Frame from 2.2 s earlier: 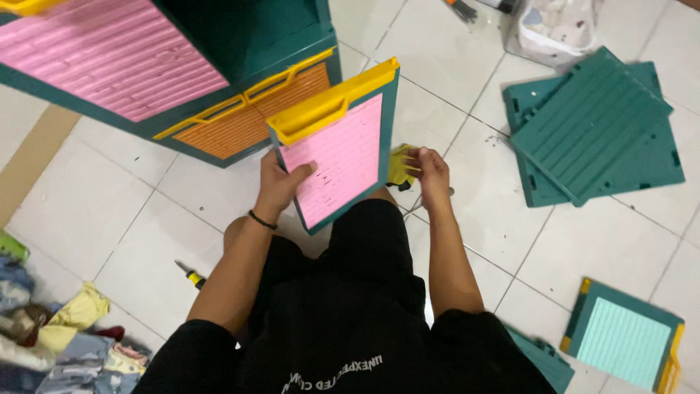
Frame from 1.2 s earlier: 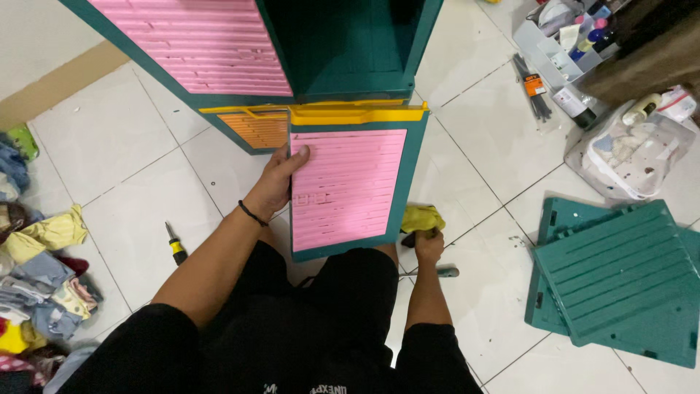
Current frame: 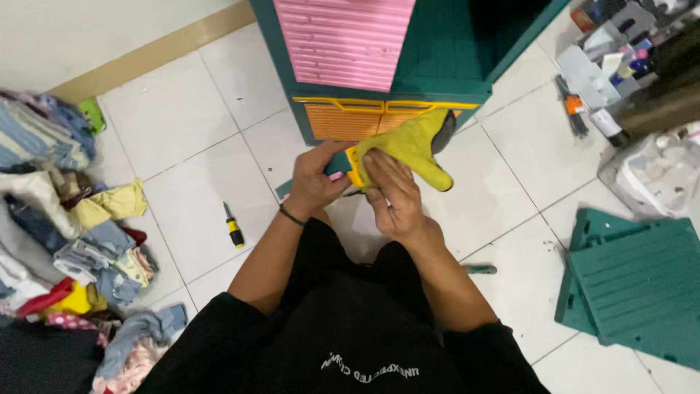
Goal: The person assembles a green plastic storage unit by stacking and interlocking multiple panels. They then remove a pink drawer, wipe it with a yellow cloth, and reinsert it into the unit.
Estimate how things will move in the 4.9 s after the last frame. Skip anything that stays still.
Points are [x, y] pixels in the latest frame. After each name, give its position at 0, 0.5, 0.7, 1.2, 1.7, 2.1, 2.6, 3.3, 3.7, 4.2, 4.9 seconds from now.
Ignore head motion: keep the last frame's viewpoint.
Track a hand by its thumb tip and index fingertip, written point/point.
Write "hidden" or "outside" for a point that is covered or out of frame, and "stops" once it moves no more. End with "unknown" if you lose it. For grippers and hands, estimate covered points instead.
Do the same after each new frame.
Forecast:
pink and green door panel with yellow handle: [348, 166] [356, 177] [360, 177] [390, 174] [377, 170] [375, 171] [384, 153] [435, 166] [406, 165] [391, 159] [383, 133]
yellow and grey cloth: [413, 144] [418, 145] [416, 137] [466, 135] [460, 156] [465, 162] [468, 160] [455, 156] [507, 145] [498, 136] [491, 141]
left hand: [355, 171]/[352, 145] [357, 186]/[362, 158] [355, 182]/[361, 157] [363, 185]/[357, 161] [327, 172]/[322, 153] [320, 165]/[318, 151] [310, 190]/[316, 130] [393, 181]/[371, 153] [360, 178]/[343, 159] [325, 134]/[333, 135] [277, 146]/[298, 130]
right hand: [377, 187]/[373, 163] [386, 183]/[378, 160] [394, 178]/[384, 156] [497, 144]/[497, 130] [475, 153]/[467, 129] [484, 141]/[455, 135] [475, 148]/[466, 139] [414, 155]/[415, 143] [516, 138]/[504, 128] [494, 142]/[499, 132] [472, 132]/[482, 105]

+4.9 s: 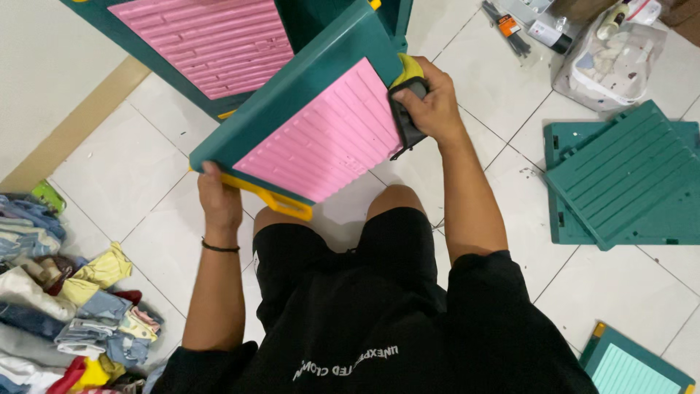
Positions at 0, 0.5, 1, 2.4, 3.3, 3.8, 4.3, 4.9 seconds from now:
pink and green door panel with yellow handle: [308, 123] [341, 144] [334, 143] [318, 135] [310, 133] [301, 114] [304, 122] [303, 126]
yellow and grey cloth: [408, 98] [383, 91] [413, 80] [371, 83] [365, 91] [326, 116] [352, 96] [373, 83]
left hand: [204, 168]/[226, 145] [325, 141]/[308, 124] [293, 118]/[288, 108] [272, 121]/[281, 119] [256, 128]/[270, 128] [258, 123]/[265, 127] [261, 123]/[268, 124] [245, 130]/[254, 133]
right hand: [394, 94]/[396, 64] [382, 94]/[378, 74] [460, 103]/[457, 90] [369, 88]/[366, 73] [344, 118]/[346, 97] [305, 149]/[306, 130] [323, 130]/[330, 110] [374, 100]/[367, 86]

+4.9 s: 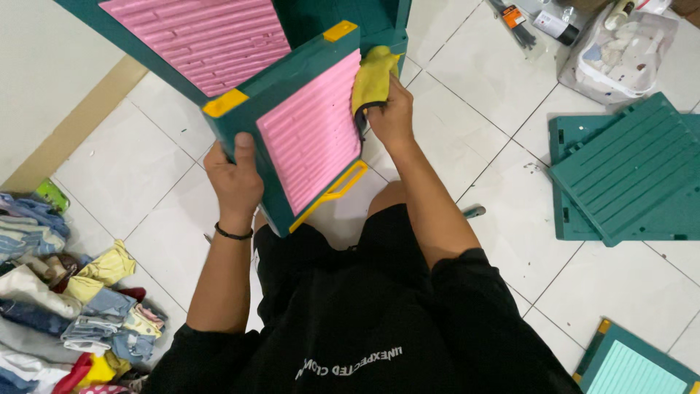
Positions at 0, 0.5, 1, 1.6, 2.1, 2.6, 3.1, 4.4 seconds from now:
pink and green door panel with yellow handle: [301, 129] [304, 131] [325, 124] [321, 121] [314, 113] [311, 109] [298, 110] [289, 120]
yellow and grey cloth: [372, 83] [376, 96] [382, 93] [359, 106] [356, 99] [380, 71] [367, 99] [385, 101]
left hand: [242, 134]/[252, 137] [251, 147]/[252, 124] [302, 163]/[288, 136] [300, 165]/[288, 140] [298, 161]/[284, 139] [286, 162]/[271, 131] [276, 159]/[264, 135] [252, 156]/[247, 137]
right hand: [373, 100]/[366, 86] [373, 102]/[369, 92] [342, 130]/[341, 106] [339, 129]/[341, 115] [327, 126]/[329, 108] [358, 84]/[365, 66] [335, 116]/[340, 100] [373, 110]/[376, 92]

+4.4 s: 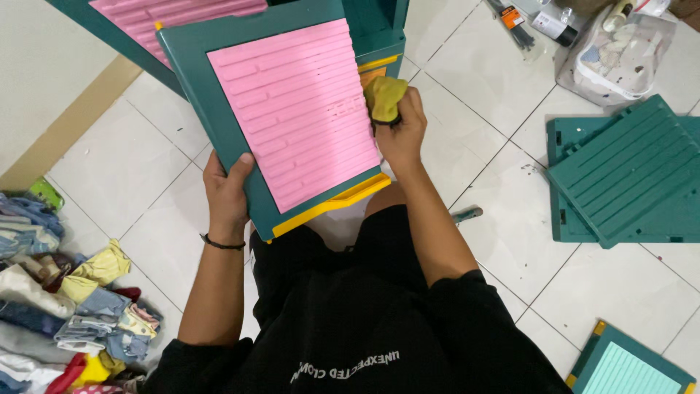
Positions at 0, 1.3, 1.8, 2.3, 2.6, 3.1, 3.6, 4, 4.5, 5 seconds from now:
pink and green door panel with yellow handle: [287, 118] [292, 113] [283, 113] [280, 116] [274, 106] [315, 124] [324, 116] [351, 116] [333, 115] [334, 110]
yellow and grey cloth: [385, 98] [365, 102] [358, 98] [380, 117] [326, 124] [401, 132] [415, 121] [380, 142] [396, 135] [414, 151]
left hand: [249, 155]/[243, 136] [282, 170]/[268, 137] [269, 165]/[256, 136] [275, 169]/[261, 140] [277, 168]/[261, 139] [265, 154]/[264, 134] [290, 166]/[287, 165] [311, 167]/[303, 166] [301, 166]/[295, 162] [302, 164]/[295, 157]
right hand: [373, 108]/[376, 90] [361, 125]/[352, 101] [357, 126]/[349, 104] [339, 135]/[332, 118] [311, 163]/[298, 145] [406, 122]/[384, 116] [413, 115]/[409, 116] [342, 167]/[332, 144] [395, 144]/[393, 126] [370, 165]/[353, 143]

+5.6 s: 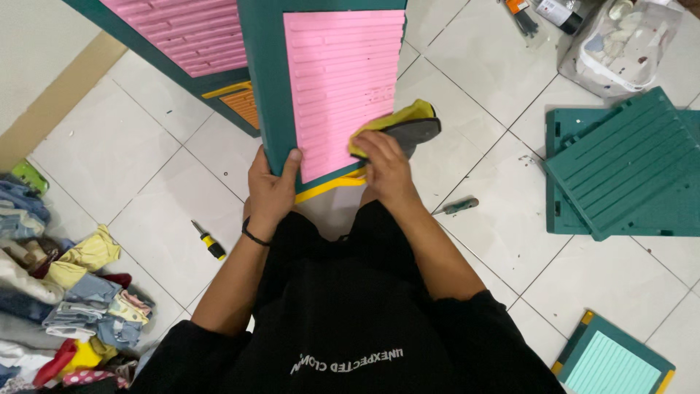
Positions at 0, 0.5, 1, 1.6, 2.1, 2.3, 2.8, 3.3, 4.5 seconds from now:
pink and green door panel with yellow handle: [331, 94] [332, 95] [331, 93] [330, 90] [326, 91] [336, 86] [346, 93] [350, 142] [413, 62]
yellow and grey cloth: [399, 130] [392, 141] [392, 134] [377, 142] [393, 137] [366, 155] [387, 163] [402, 170] [402, 170]
left hand: [298, 151]/[291, 143] [301, 151]/[294, 144] [302, 149]/[292, 138] [301, 144]/[292, 133] [301, 146]/[293, 135] [307, 144]/[296, 138] [292, 148]/[287, 134] [313, 175]/[295, 157] [329, 146]/[300, 95]
right hand: [367, 162]/[351, 138] [352, 171]/[337, 149] [361, 163]/[349, 137] [354, 170]/[344, 148] [377, 163]/[367, 141] [345, 185]/[332, 169] [416, 152]/[415, 138] [400, 150]/[428, 107] [454, 79]/[455, 60]

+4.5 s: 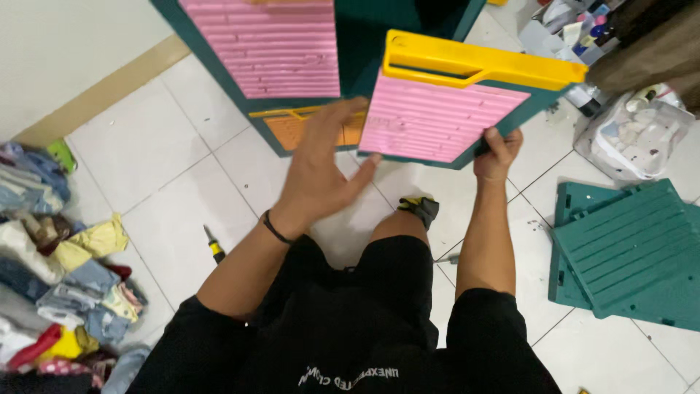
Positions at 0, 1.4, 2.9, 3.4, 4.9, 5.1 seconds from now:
pink and green door panel with yellow handle: [454, 107] [392, 49] [385, 26] [331, 31] [261, 25] [255, 18]
left hand: [377, 166]/[361, 118] [351, 90]/[337, 62] [352, 72]/[336, 43] [390, 70]/[387, 10] [337, 99]/[343, 109] [330, 101]/[331, 108]
right hand: [491, 128]/[493, 112] [454, 47]/[469, 18] [442, 85]/[450, 63] [406, 108]/[413, 86] [361, 122]/[367, 113] [365, 120]/[369, 107]

